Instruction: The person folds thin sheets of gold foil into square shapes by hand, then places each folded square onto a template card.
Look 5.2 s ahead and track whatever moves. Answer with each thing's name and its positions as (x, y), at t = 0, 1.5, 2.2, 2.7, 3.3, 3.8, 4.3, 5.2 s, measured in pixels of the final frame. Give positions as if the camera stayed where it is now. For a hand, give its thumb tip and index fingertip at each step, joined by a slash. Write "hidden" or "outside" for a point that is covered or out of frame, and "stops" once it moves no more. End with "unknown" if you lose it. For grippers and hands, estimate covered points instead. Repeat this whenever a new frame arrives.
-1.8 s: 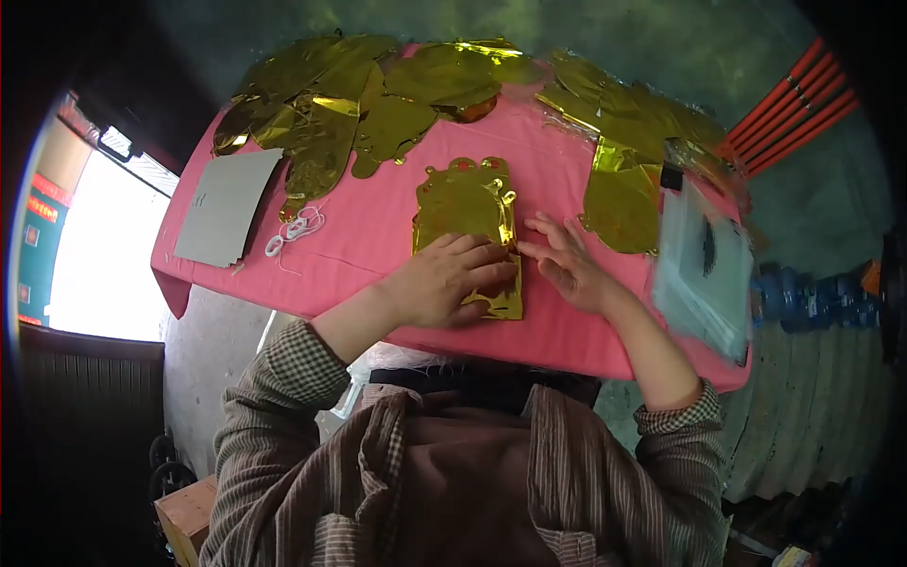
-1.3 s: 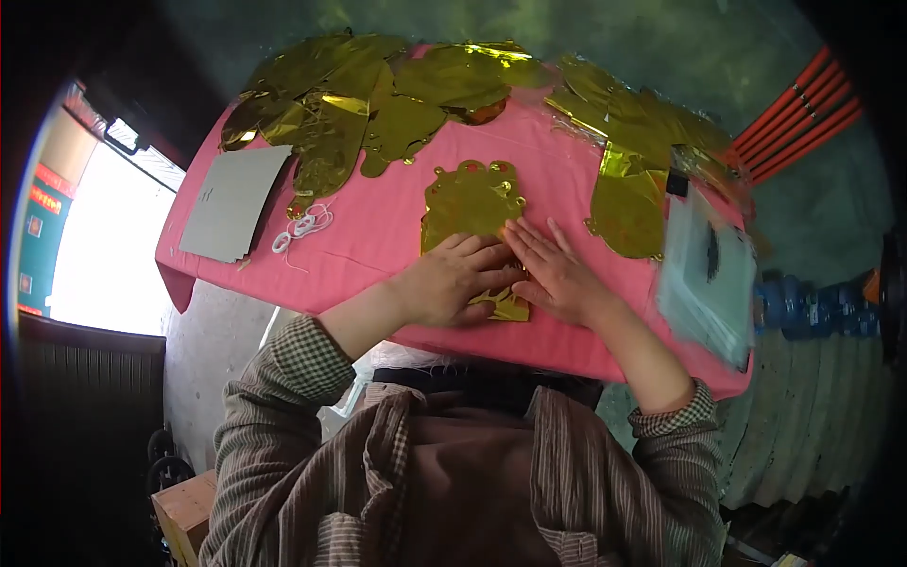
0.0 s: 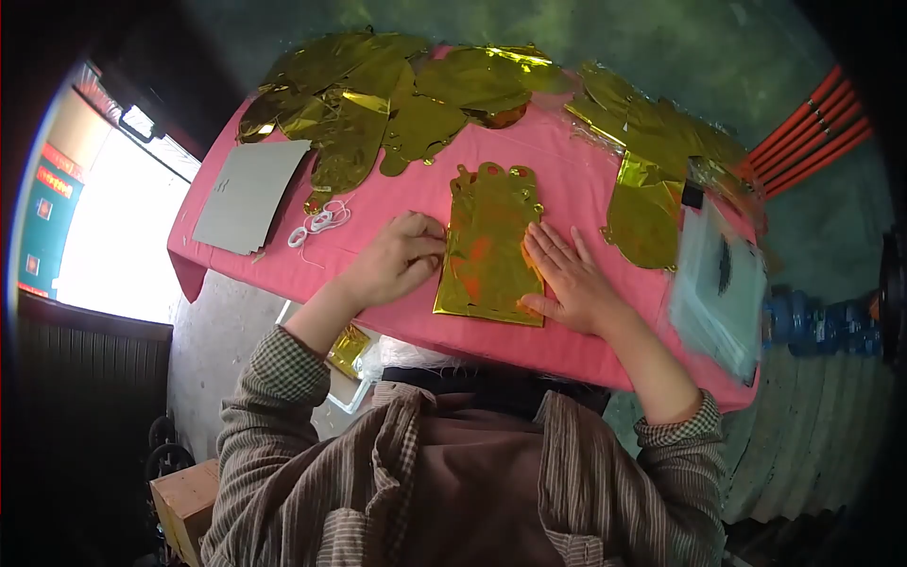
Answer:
gold foil sheet: (490, 245) (493, 244) (493, 242) (495, 244) (494, 245) (493, 242) (494, 250) (494, 277)
left hand: (429, 262)/(444, 250) (450, 255)/(450, 226) (451, 256)/(451, 226) (450, 255)/(450, 226) (450, 255)/(450, 225) (447, 239)/(440, 206) (457, 236)/(439, 237) (448, 242)/(443, 235)

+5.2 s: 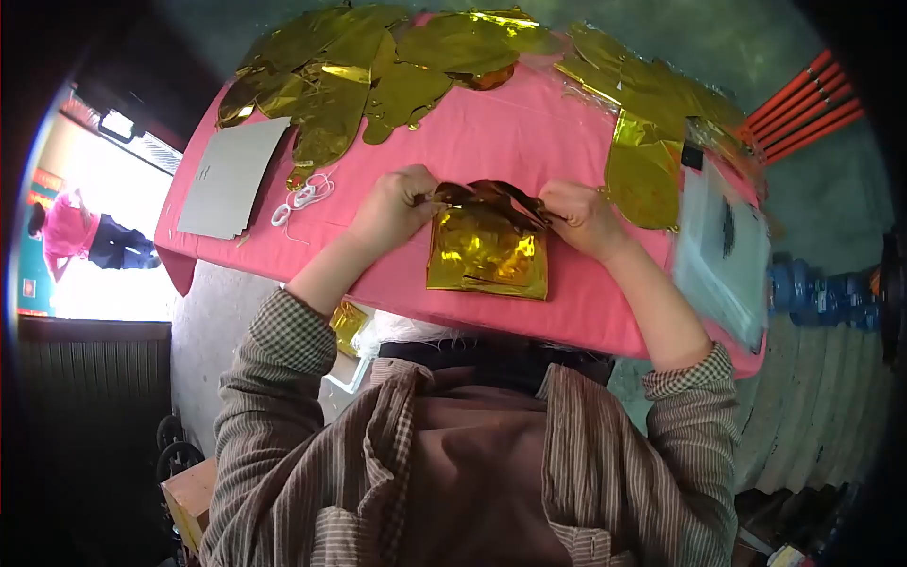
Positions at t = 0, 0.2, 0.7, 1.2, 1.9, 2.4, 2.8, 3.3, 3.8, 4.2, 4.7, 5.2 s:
gold foil sheet: (488, 241) (489, 246) (489, 244) (488, 236) (483, 248) (492, 248) (501, 236) (515, 226) (513, 227) (505, 229) (509, 227) (498, 230)
left hand: (437, 207)/(431, 200) (433, 208)/(439, 199) (438, 205)/(447, 191) (439, 209)/(451, 198) (427, 203)/(449, 199) (470, 281)/(486, 233) (480, 277)/(496, 227) (508, 259)/(511, 215) (489, 267)/(507, 219) (458, 209)/(470, 175) (471, 236)/(492, 196) (470, 235)/(491, 195)
right hand: (546, 213)/(536, 208) (549, 217)/(535, 210) (547, 214)/(535, 207) (547, 209)/(535, 191) (538, 225)/(535, 218) (538, 227)/(540, 224) (580, 218)/(566, 194) (531, 222)/(536, 176) (527, 228)/(537, 179) unknown

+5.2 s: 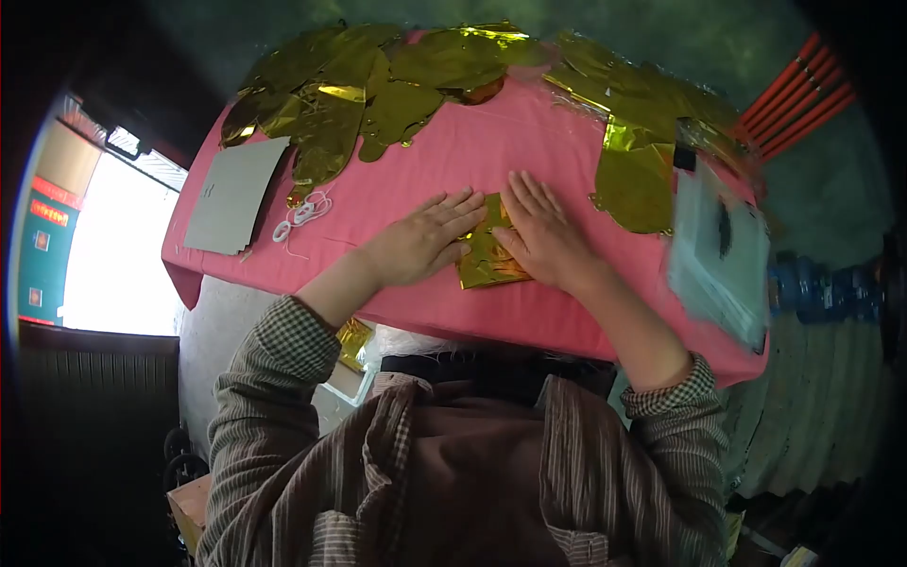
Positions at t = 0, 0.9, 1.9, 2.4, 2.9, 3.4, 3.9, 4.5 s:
gold foil sheet: (489, 241) (489, 247) (521, 239) stops
left hand: (462, 247)/(481, 207) (489, 223)/(501, 177) (499, 256)/(520, 209) unknown

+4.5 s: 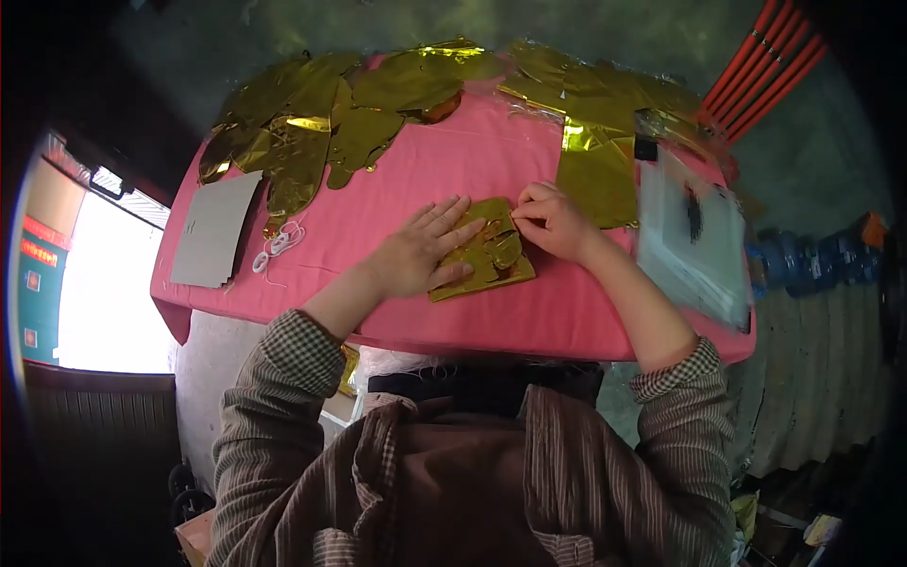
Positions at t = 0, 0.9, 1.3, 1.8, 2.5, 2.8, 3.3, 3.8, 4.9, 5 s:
gold foil sheet: (483, 249) (482, 249) (483, 248) (483, 249) (484, 249) (485, 249) (485, 249) (479, 252) (476, 278) (483, 301)
right hand: (519, 223)/(517, 220) (516, 223)/(511, 219) (506, 224)/(513, 218) (507, 227)/(513, 220) (516, 224)/(520, 210) (516, 224)/(519, 217) (512, 214)/(511, 194) (492, 254)/(490, 206) (503, 286)/(499, 234) (505, 304)/(503, 250)

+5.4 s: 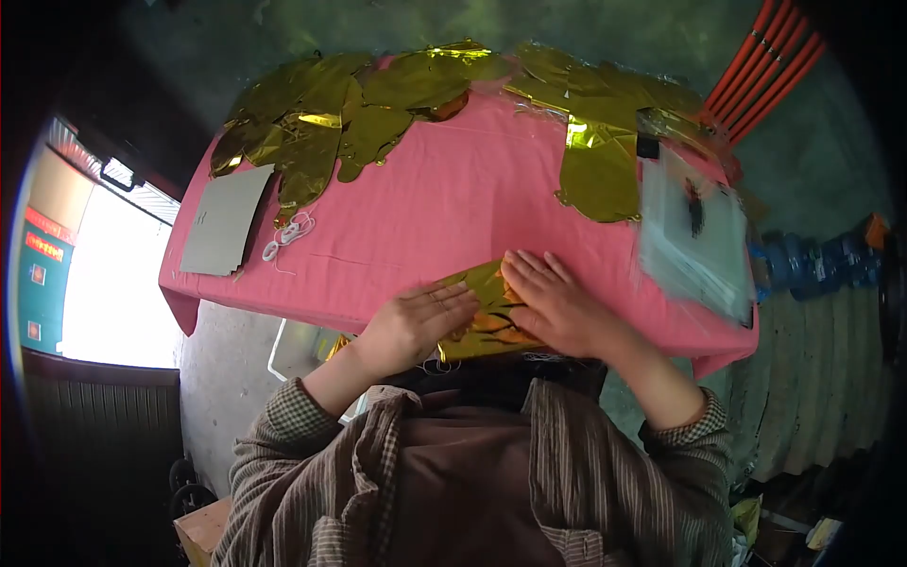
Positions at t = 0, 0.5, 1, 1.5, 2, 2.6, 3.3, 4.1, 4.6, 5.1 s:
gold foil sheet: (489, 310) (459, 193) (484, 193) (480, 193) (486, 191) (522, 160) (513, 166) (522, 160) (465, 242) (469, 253)
grey template card: (225, 220) (225, 220) (225, 220) (217, 216) (221, 208) (431, 232) (441, 244) (441, 244) (441, 270) (448, 264)
small white ribbon coil: (269, 251) (269, 251) (269, 251) (269, 251) (269, 251) (269, 251) (255, 235) (463, 238) hidden hidden
left hand: (449, 327)/(472, 300) (429, 216)/(436, 198) (382, 217)/(385, 198) (241, 226)/(241, 232) (223, 212)/(219, 218) (500, 274)/(489, 263) (255, 231)/(252, 233) (454, 234)/(449, 221) (397, 266)/(396, 237) (459, 299)/(477, 253)
right hand: (517, 309)/(509, 260) (501, 221)/(488, 212) (518, 205)/(513, 210) (515, 204)/(510, 207) (520, 200)/(517, 204) (560, 176)/(562, 179) (552, 181)/(553, 186) (561, 178)/(566, 186) (502, 232)/(498, 234) (496, 249)/(497, 256)

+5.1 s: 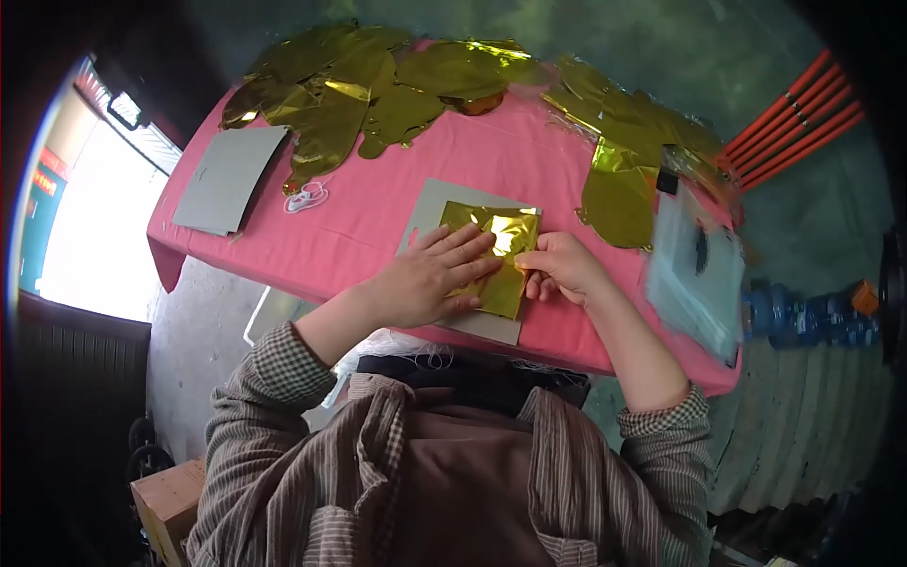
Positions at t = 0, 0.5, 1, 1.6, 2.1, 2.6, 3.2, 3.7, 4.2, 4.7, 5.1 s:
left hand: (474, 300)/(499, 257) (475, 301)/(499, 255) (473, 301)/(494, 248) (504, 303)/(529, 240) (508, 301)/(528, 246) unknown
right hand: (516, 256)/(515, 262) (509, 299)/(520, 234) unknown

